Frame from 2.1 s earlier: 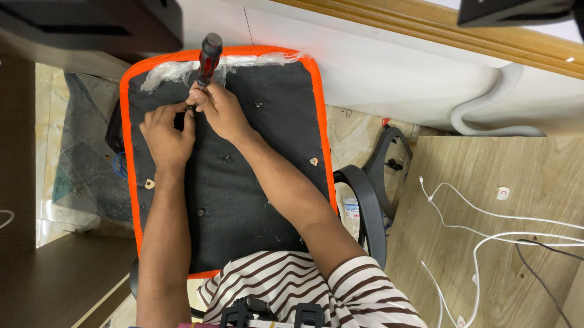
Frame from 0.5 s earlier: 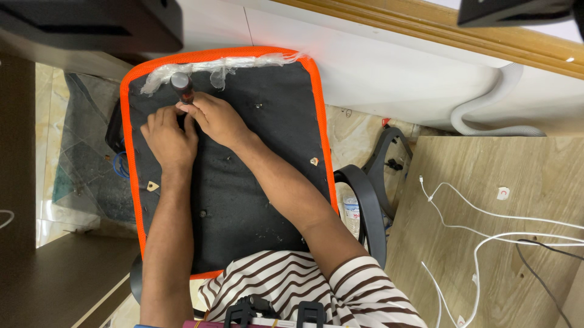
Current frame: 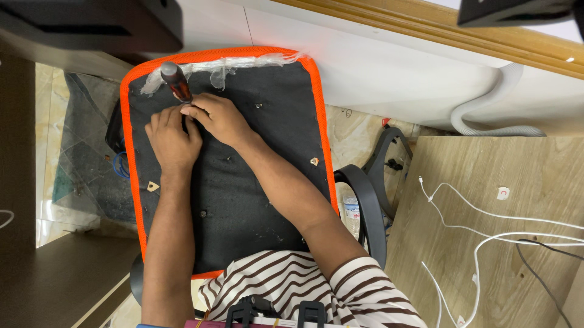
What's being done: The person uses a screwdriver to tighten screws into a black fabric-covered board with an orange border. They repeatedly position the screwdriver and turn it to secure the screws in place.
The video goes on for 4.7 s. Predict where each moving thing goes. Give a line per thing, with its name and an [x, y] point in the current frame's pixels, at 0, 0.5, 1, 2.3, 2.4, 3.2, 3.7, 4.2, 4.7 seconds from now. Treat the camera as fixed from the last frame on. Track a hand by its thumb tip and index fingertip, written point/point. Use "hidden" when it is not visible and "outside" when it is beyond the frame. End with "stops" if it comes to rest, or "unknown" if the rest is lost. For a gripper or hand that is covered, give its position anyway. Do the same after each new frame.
red and black screwdriver: [181, 89] [189, 79] stops
right hand: [184, 110]/[183, 104] [191, 103]/[190, 97] [193, 104]/[190, 97] [192, 105]/[189, 94] stops

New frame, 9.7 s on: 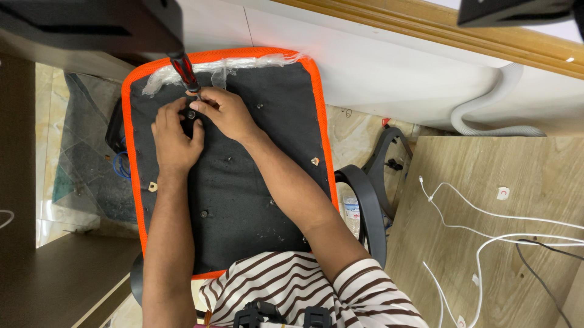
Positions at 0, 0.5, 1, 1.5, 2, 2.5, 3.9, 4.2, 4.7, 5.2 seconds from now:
red and black screwdriver: [188, 77] [188, 77] [188, 77] [188, 77] [188, 77] [188, 77] [160, 83] [166, 83] [182, 76] [226, 77]
right hand: [192, 105]/[191, 95] [192, 105]/[189, 94] [192, 105]/[190, 94] [192, 105]/[190, 93] [193, 107]/[193, 99] [192, 106]/[191, 95] [188, 101]/[187, 98] [195, 103]/[191, 98] [205, 98]/[194, 93] [209, 93]/[202, 91]

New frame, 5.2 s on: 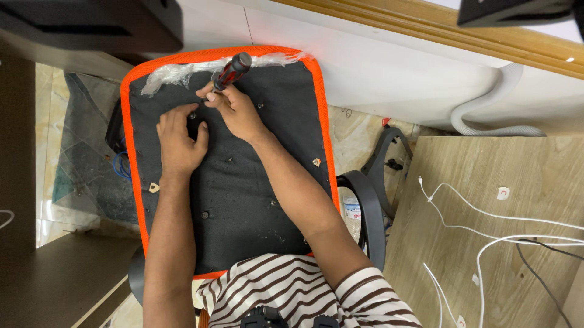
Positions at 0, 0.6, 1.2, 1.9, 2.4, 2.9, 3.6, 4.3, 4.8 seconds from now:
left hand: [204, 125]/[195, 107] [200, 117]/[184, 106] [198, 119]/[195, 107] [199, 126]/[202, 116] [193, 120]/[195, 113] [196, 118]/[185, 114] [195, 118]/[185, 117] [193, 119]/[191, 113] [189, 118]/[190, 114]

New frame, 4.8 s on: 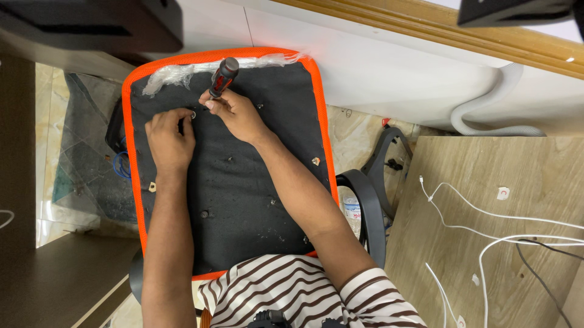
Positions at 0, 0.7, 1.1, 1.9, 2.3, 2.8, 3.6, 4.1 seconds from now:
red and black screwdriver: [221, 82] [229, 76] [226, 80] [264, 76] [259, 74] stops
left hand: [189, 117]/[189, 114] [248, 144]/[215, 107] [253, 154]/[226, 115] [266, 129]/[254, 104] [265, 124]/[254, 104] [255, 110]/[253, 105] [256, 109]/[251, 101] [253, 110]/[250, 101]
right hand: [207, 103]/[203, 99] [216, 100]/[213, 94] [220, 105]/[216, 99] [258, 97]/[257, 89] [255, 99]/[255, 93] [255, 98]/[255, 91] [255, 95]/[252, 90] [251, 96]/[257, 74]

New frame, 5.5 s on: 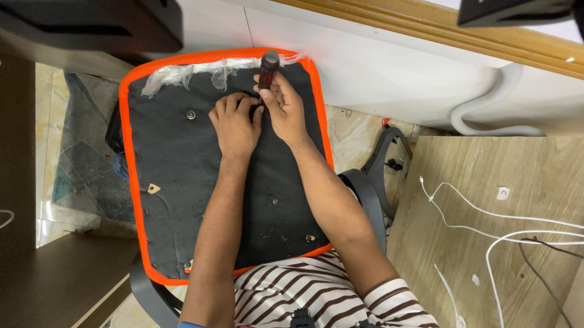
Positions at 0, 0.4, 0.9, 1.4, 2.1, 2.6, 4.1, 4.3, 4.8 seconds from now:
red and black screwdriver: [266, 77] [268, 78] [251, 81] [248, 83] [257, 82] [265, 66] [270, 68] [256, 72] [240, 79]
right hand: [263, 92]/[266, 70] [256, 98]/[259, 75] [254, 99]/[251, 93] [252, 100]/[248, 94] [253, 101]/[253, 87] [258, 96]/[254, 84] [258, 94]/[255, 87] [253, 98]/[251, 88] [251, 99]/[247, 92]

